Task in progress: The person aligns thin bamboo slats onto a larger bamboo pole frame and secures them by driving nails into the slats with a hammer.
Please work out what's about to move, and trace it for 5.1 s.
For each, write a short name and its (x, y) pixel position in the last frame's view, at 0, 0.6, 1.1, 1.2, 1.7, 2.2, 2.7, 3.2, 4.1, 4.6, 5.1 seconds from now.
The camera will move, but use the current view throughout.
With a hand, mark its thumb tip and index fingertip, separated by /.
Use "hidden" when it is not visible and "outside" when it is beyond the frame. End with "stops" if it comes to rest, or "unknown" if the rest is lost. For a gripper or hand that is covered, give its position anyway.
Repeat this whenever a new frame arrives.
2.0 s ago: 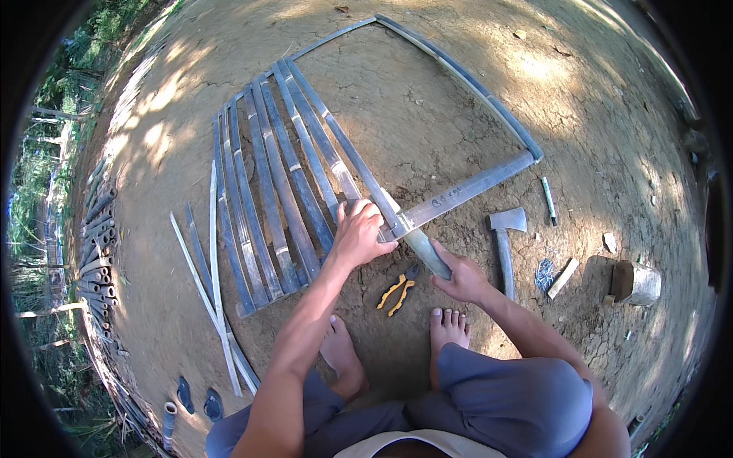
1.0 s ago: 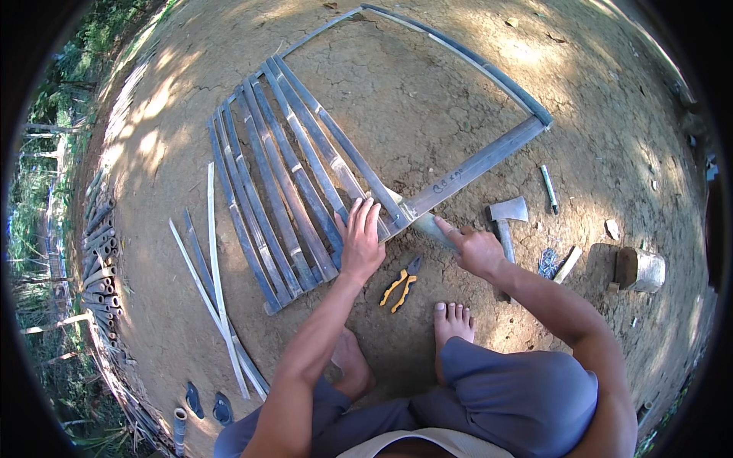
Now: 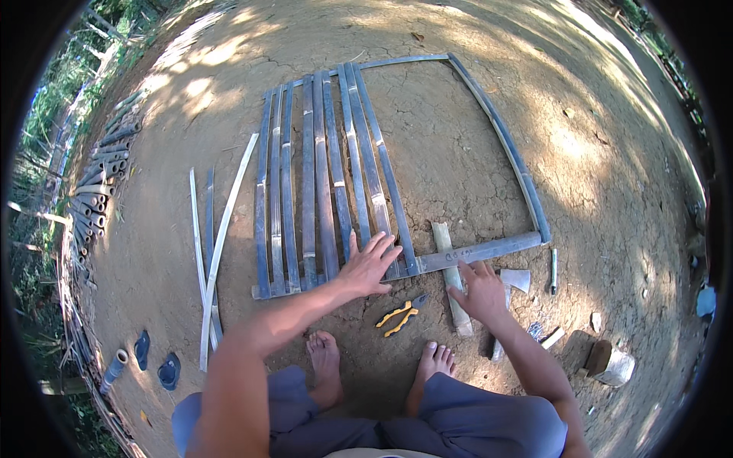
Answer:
left hand: (382, 284)/(396, 251) (359, 217)/(352, 205) (368, 195)/(358, 177) (371, 196)/(358, 176) (371, 194)/(362, 173) (379, 178)/(366, 178) (384, 180)/(366, 179) (331, 176)/(320, 169) (319, 181)/(305, 168) (316, 175)/(304, 164) (352, 178)/(342, 162)
right hand: (453, 289)/(464, 261) (401, 213)/(414, 202) (404, 209)/(414, 201) (402, 210)/(413, 202) (403, 211)/(411, 202) (406, 213)/(404, 222) (407, 214)/(403, 222) (400, 205)/(409, 199) (326, 231)/(340, 200) (340, 218)/(349, 197) (354, 212)/(359, 200)

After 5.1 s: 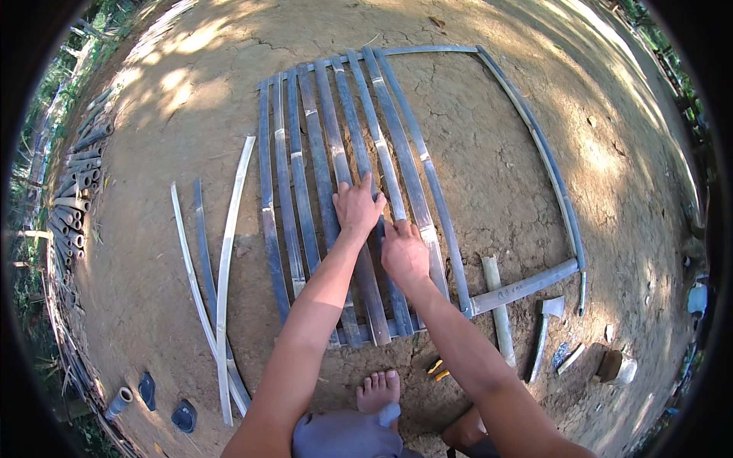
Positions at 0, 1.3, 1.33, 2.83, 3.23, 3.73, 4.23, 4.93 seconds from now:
long bamboo slat with pale underside: (223, 278) (223, 278) (223, 278) (223, 278) (223, 278) (208, 281) (409, 222) (496, 196)
narrow dark bamboo slat: (434, 183) (434, 183) (434, 183) (432, 185) (433, 170) (442, 197) stops
left hand: (381, 198)/(366, 176) (399, 193)/(390, 171) (399, 193)/(390, 171) (435, 204)/(421, 170) (426, 206)/(414, 176) (212, 290)/(207, 291) (260, 258)/(220, 241) (494, 315)/(480, 293)
right hand: (389, 243)/(393, 227) (420, 229)/(424, 206) (419, 229)/(424, 206) (443, 216)/(442, 209) (450, 214)/(450, 205) (498, 237)/(493, 214) (587, 278)/(626, 238) (498, 244)/(496, 236)

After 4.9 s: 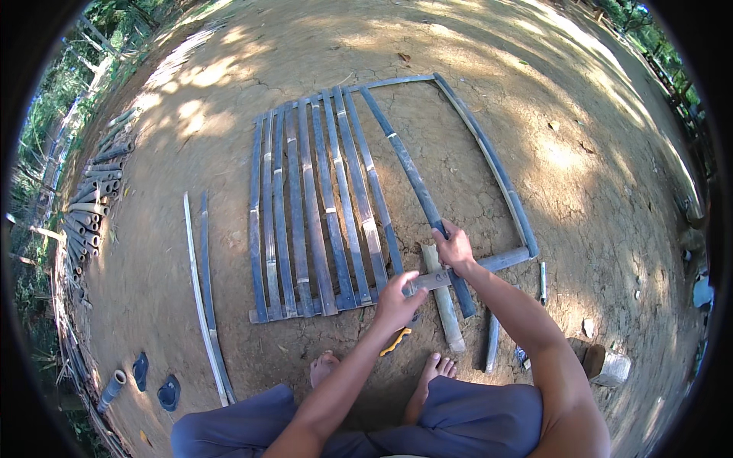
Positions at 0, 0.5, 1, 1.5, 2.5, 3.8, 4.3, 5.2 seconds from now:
long bamboo slat with pale underside: (419, 189) (406, 198) (404, 195) (399, 189) (397, 186) (395, 195) stops
left hand: (426, 290)/(415, 273) (439, 306)/(436, 305) (432, 298)/(434, 298) (424, 293)/(425, 295) stops
right hand: (433, 232)/(435, 229) (410, 220)/(413, 215) (413, 233)/(416, 224) (409, 234)/(413, 227) (409, 237)/(412, 229) stops

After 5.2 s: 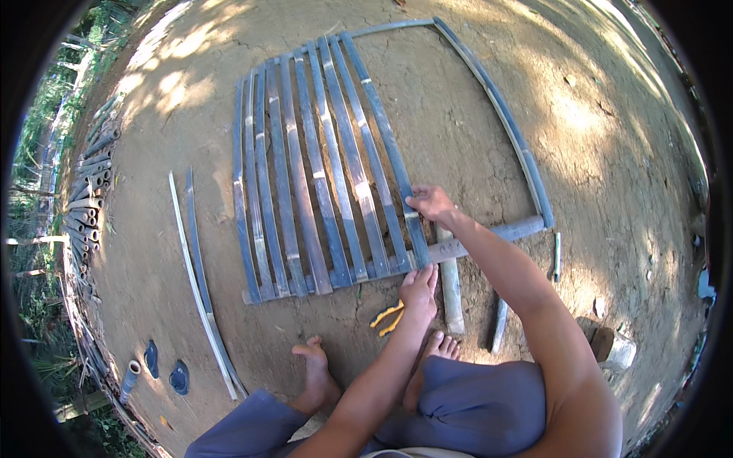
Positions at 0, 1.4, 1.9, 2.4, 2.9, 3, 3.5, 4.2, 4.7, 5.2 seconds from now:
slatted bamboo frame: (364, 155) (364, 155) (364, 155) (364, 155) (364, 155) (364, 155) (364, 155) (364, 165) (360, 172) (364, 158)
short thick bamboo pole: (450, 279) (441, 264) (440, 276) stops
long bamboo slat with pale underside: (393, 151) (395, 155) (394, 155) (394, 155) (399, 162) (399, 161) (397, 161) (398, 161) (395, 166) (387, 145)
left hand: (427, 264)/(424, 263) (422, 259)/(422, 262) (422, 259)/(422, 263) (420, 259)/(422, 263) (424, 289)/(417, 287) (415, 300)/(407, 293) (386, 297)/(378, 293) (284, 279)/(298, 282) (279, 292)/(290, 289) (276, 298)/(293, 294)
right hand: (405, 200)/(410, 191) (443, 297)/(454, 261) (443, 297)/(447, 265) (425, 250)/(429, 244) (425, 251)/(429, 247) (424, 250)/(428, 247) (423, 251)/(431, 250) stops

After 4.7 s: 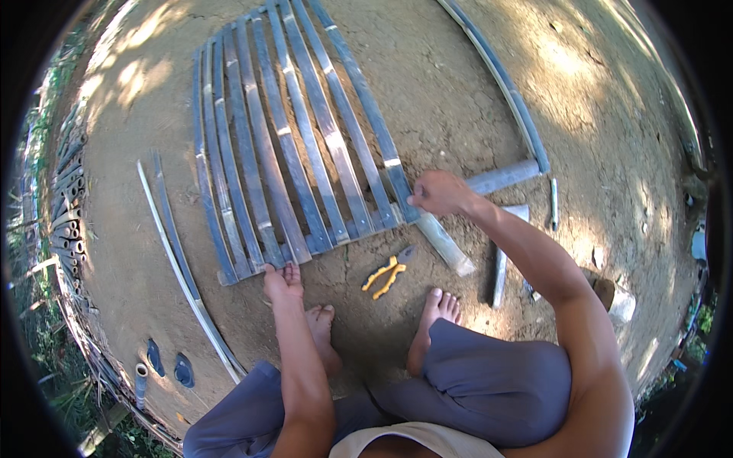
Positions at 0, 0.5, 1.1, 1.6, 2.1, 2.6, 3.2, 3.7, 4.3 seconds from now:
slatted bamboo frame: (336, 124) (338, 108) (315, 101) (320, 91) (335, 97) stops
long bamboo slat with pale underside: (373, 111) (362, 89) (361, 78) (354, 75) (365, 83) (367, 81) (374, 91) (374, 91) (360, 78)
left hand: (263, 263)/(275, 257) (261, 270)/(279, 262) (201, 280)/(219, 268) (193, 245)/(210, 236) (245, 243)/(259, 236) (245, 243)/(261, 242) (341, 217)/(340, 220) (393, 183)/(387, 162) (388, 117)/(363, 105)
right hand: (409, 204)/(420, 202) (415, 202)/(426, 200) (419, 186)/(425, 190) (392, 170)/(403, 172) (400, 180)/(410, 178) (400, 181)/(410, 178) (416, 162)/(422, 156) (542, 208)/(548, 195) (403, 207)/(394, 176)

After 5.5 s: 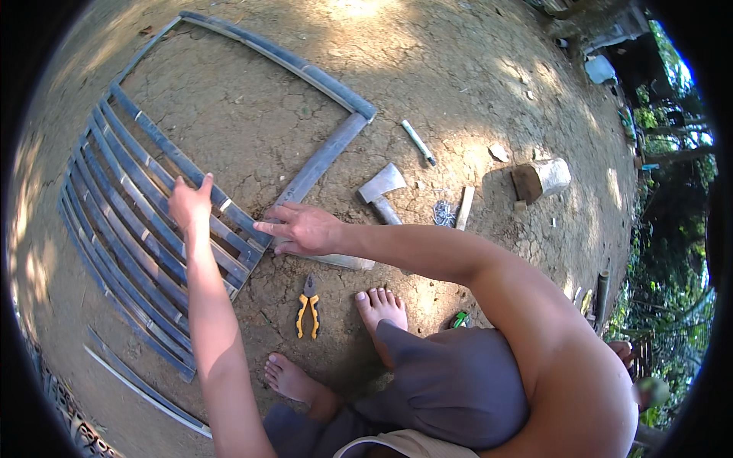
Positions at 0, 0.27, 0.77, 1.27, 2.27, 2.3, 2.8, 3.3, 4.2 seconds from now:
hatchet: (381, 203) (381, 203) (381, 203) (381, 203) (381, 203) (381, 203) (394, 204) (298, 216) (295, 216)
left hand: (206, 175)/(180, 178) (212, 194)/(192, 189) (213, 208)/(204, 204) (354, 226)/(350, 212) (259, 226)/(256, 224) (259, 226)/(255, 224) (262, 229)/(258, 228) (265, 234)/(261, 232) (268, 234)/(265, 233)
right hand: (281, 254)/(259, 227) (421, 178)/(419, 171) (452, 184)/(452, 184) (426, 190)/(424, 189) (404, 216)/(404, 198) (404, 218)/(404, 199) (394, 224)/(402, 225) (315, 240)/(305, 211) (317, 234)/(303, 208)

